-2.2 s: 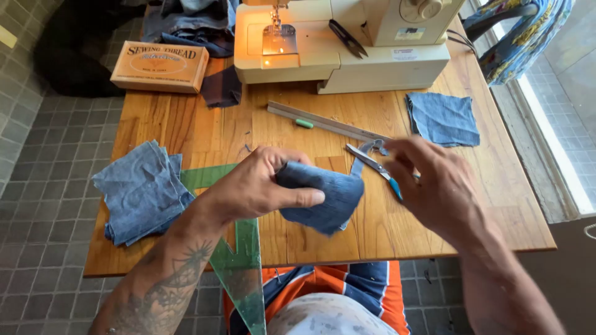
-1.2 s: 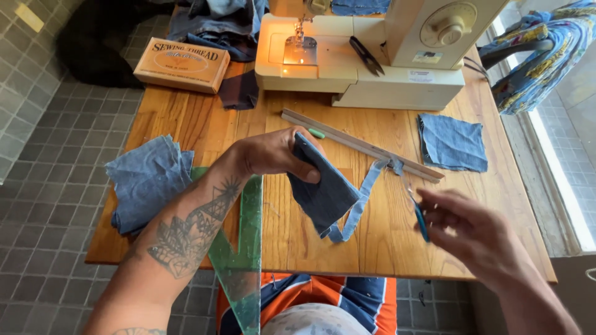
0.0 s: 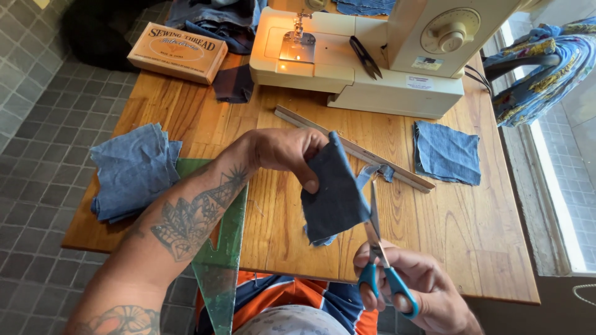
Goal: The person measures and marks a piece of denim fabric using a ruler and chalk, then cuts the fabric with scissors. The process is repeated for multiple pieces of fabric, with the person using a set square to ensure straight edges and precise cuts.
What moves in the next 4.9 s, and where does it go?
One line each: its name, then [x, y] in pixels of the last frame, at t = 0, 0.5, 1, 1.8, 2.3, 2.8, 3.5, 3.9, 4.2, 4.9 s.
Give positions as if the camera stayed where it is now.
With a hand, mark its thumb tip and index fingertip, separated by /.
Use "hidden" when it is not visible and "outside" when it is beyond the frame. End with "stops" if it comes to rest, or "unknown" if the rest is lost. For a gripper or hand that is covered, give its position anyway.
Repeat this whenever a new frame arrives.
folded dark denim piece: [333, 191] [350, 146] [347, 147] [327, 136] [330, 140] [341, 146] [335, 152] [335, 154] [341, 160] [352, 163]
teal-handled scissors: [378, 253] [374, 238] [360, 237] [363, 204] [371, 211] [375, 214] [362, 215] [359, 213] [367, 206] [381, 193]
left hand: [312, 190]/[337, 182] [323, 142]/[345, 141] [320, 119]/[329, 141] [301, 103]/[312, 123] [286, 106]/[308, 110] [304, 110]/[317, 126] [314, 121]/[327, 132] [323, 130]/[333, 132] [327, 134]/[345, 123] [323, 131]/[337, 151]
right hand: [398, 300]/[363, 268] [388, 291]/[352, 238] [367, 289]/[343, 239] [382, 256]/[344, 222] [381, 263]/[354, 229] [387, 270]/[357, 236] [373, 272]/[352, 237] [366, 266]/[345, 232] [382, 257]/[350, 223] [396, 244]/[363, 209]

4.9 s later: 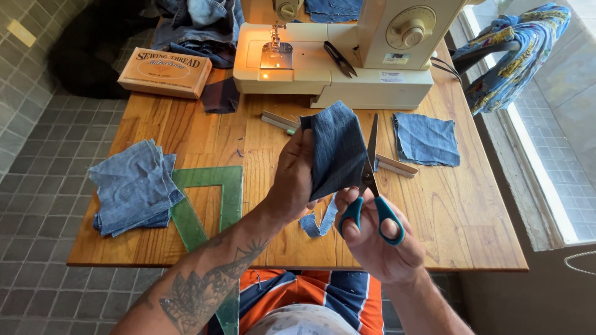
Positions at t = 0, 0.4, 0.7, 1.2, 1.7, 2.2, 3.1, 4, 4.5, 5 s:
folded dark denim piece: [335, 149] [342, 144] [344, 145] [348, 150] [350, 172] [331, 124] [442, 136] [431, 139] stops
rectangular blue denim piece: [132, 183] [132, 183] [132, 183] [132, 183] [132, 183] [132, 183] [132, 183] [79, 178] [92, 171] [276, 158]
teal-handled scissors: [370, 181] [378, 173] [384, 172] [388, 163] [422, 156] [360, 193] [368, 189] stops
left hand: [311, 130]/[325, 147] [318, 129]/[328, 147] [318, 131]/[331, 143] [325, 137]/[336, 152] [329, 141]/[346, 152] [311, 99]/[324, 118] [441, 152]/[425, 155] [90, 180]/[91, 190] [111, 148]/[112, 94] [238, 143]/[232, 152]
right hand: [387, 225]/[354, 197] [393, 218]/[364, 190] [394, 219]/[372, 191] [399, 209]/[375, 177] [420, 199]/[406, 168] [378, 211]/[368, 212] [450, 149]/[477, 132] [177, 178]/[161, 158] [200, 176]/[206, 178] [336, 152]/[336, 145]

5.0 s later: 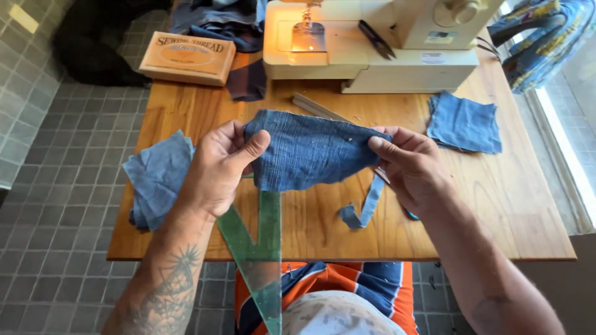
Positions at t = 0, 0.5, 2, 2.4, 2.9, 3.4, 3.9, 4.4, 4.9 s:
rectangular blue denim piece: [312, 149] [337, 186] [323, 206] [352, 209] [355, 215] [358, 223] [357, 224] [356, 227] [360, 229]
teal-handled scissors: [396, 194] [396, 194] [396, 194] [396, 194] [396, 194] [396, 194] [386, 174] [375, 153] [417, 154]
white triangular scale ruler: [321, 110] [321, 110] [356, 126] [401, 110] [341, 218] [363, 211] [364, 205] stops
small green chalk: [323, 135] [323, 135] [323, 135] [323, 135] [323, 135] [323, 135] [323, 135] [380, 166] [393, 171]
narrow denim scrap strip: [371, 200] [371, 200] [371, 200] [371, 200] [371, 200] [371, 200] [371, 200] [399, 143] [399, 139]
left hand: [266, 134]/[259, 143] [273, 165]/[277, 183] [390, 246]/[380, 224] [394, 314]/[387, 239] [358, 281]/[371, 250] [358, 272]/[370, 250] [344, 273]/[365, 253] [356, 265]/[365, 252] [354, 271]/[365, 252]
right hand: [367, 140]/[366, 133] [394, 150]/[392, 150] [417, 140]/[422, 144] [440, 135]/[463, 131] [398, 228]/[385, 202] [409, 224]/[405, 209] [324, 150]/[319, 136] [379, 180]/[370, 165] [397, 183]/[391, 167]

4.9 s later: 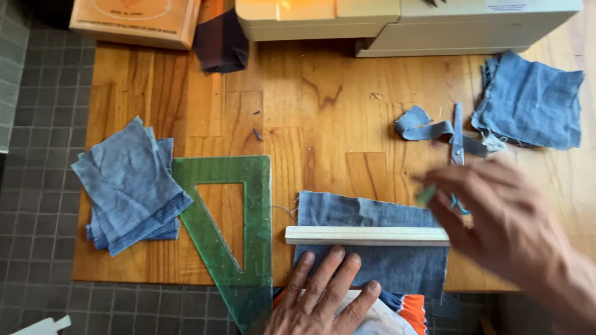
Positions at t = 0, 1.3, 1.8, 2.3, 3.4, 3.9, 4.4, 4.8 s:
white triangular scale ruler: [377, 236] [392, 223] [385, 228] [380, 225] [386, 226] [383, 222] [394, 220] [403, 220]
small green chalk: [426, 195] [522, 252] [450, 241] [461, 238] [479, 244] [481, 239] [518, 232] [398, 208]
left hand: [361, 303]/[376, 282] [297, 245]/[284, 203] [300, 264]/[302, 203] [305, 262]/[306, 199] [298, 229]/[294, 210] [292, 219]/[284, 217] [296, 225]/[289, 218] [356, 235]/[357, 214]
right hand: [427, 198]/[421, 178] [474, 256]/[519, 227] [420, 285]/[446, 218] [425, 282]/[449, 219] [467, 234]/[475, 227] [462, 229]/[470, 221] [493, 222]/[512, 202] [403, 216]/[399, 204]

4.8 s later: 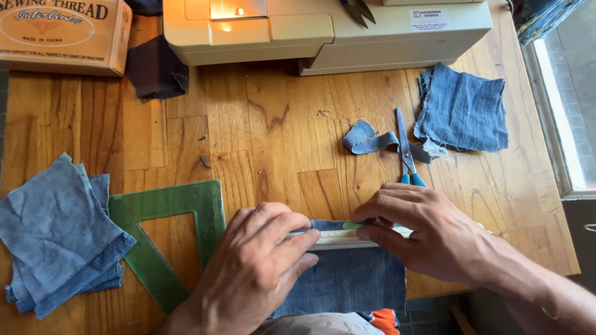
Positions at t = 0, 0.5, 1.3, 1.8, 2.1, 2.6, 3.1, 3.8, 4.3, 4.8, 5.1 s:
rectangular blue denim piece: [343, 270] [343, 270] [343, 270] [343, 270] [343, 270] [343, 270] [324, 269] [300, 192] stops
white triangular scale ruler: [359, 237] [360, 237] [350, 223] [317, 121] [302, 120] stops
small green chalk: [353, 225] [345, 224] [382, 179] [483, 175] [480, 182] [475, 195] [422, 206] [335, 224] stops
green transparent set square: [182, 244] [182, 244] [182, 244] [182, 244] [182, 244] [189, 270] [236, 280] [282, 230] [276, 214] stops
left hand: [317, 256]/[314, 235] [315, 249]/[314, 235] [318, 235]/[316, 225] [256, 129]/[255, 116] [160, 200]/[171, 174] [154, 227]/[148, 188] [201, 216]/[219, 165] [271, 184]/[269, 136] [286, 247]/[269, 215] [289, 270]/[271, 207] [289, 288]/[272, 218]
right hand: [359, 232]/[354, 220] [352, 224]/[343, 221] [392, 186]/[390, 175] [488, 181]/[491, 183] [477, 190]/[469, 188] [459, 188]/[484, 159] [359, 295]/[351, 277] [337, 223]/[331, 216] [331, 230]/[327, 219] [334, 228]/[329, 220] [335, 227]/[331, 218]

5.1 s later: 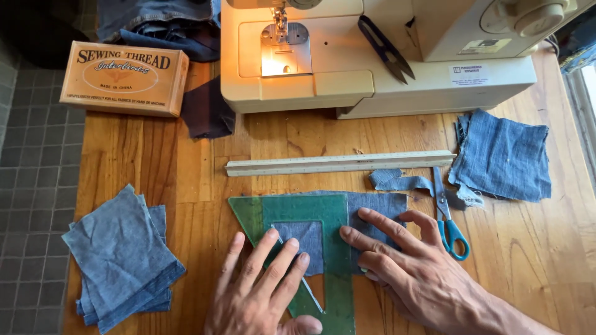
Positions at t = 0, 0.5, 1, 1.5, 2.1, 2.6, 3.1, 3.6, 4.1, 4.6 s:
left hand: [323, 333]/[307, 258] [317, 327]/[308, 262] [306, 334]/[289, 272] [279, 315]/[265, 273] [341, 304]/[325, 232] [345, 294]/[337, 211] [341, 289]/[336, 209] [343, 289]/[335, 208] [342, 292]/[333, 213] [343, 291]/[332, 213]
right hand: [367, 271]/[363, 262] [369, 268]/[356, 257] [368, 268]/[356, 258] [373, 263]/[361, 261] [366, 267]/[359, 260] [366, 269]/[359, 259] [383, 248]/[372, 233] [353, 204]/[351, 194] [363, 223]/[360, 217] [360, 201]/[354, 189]

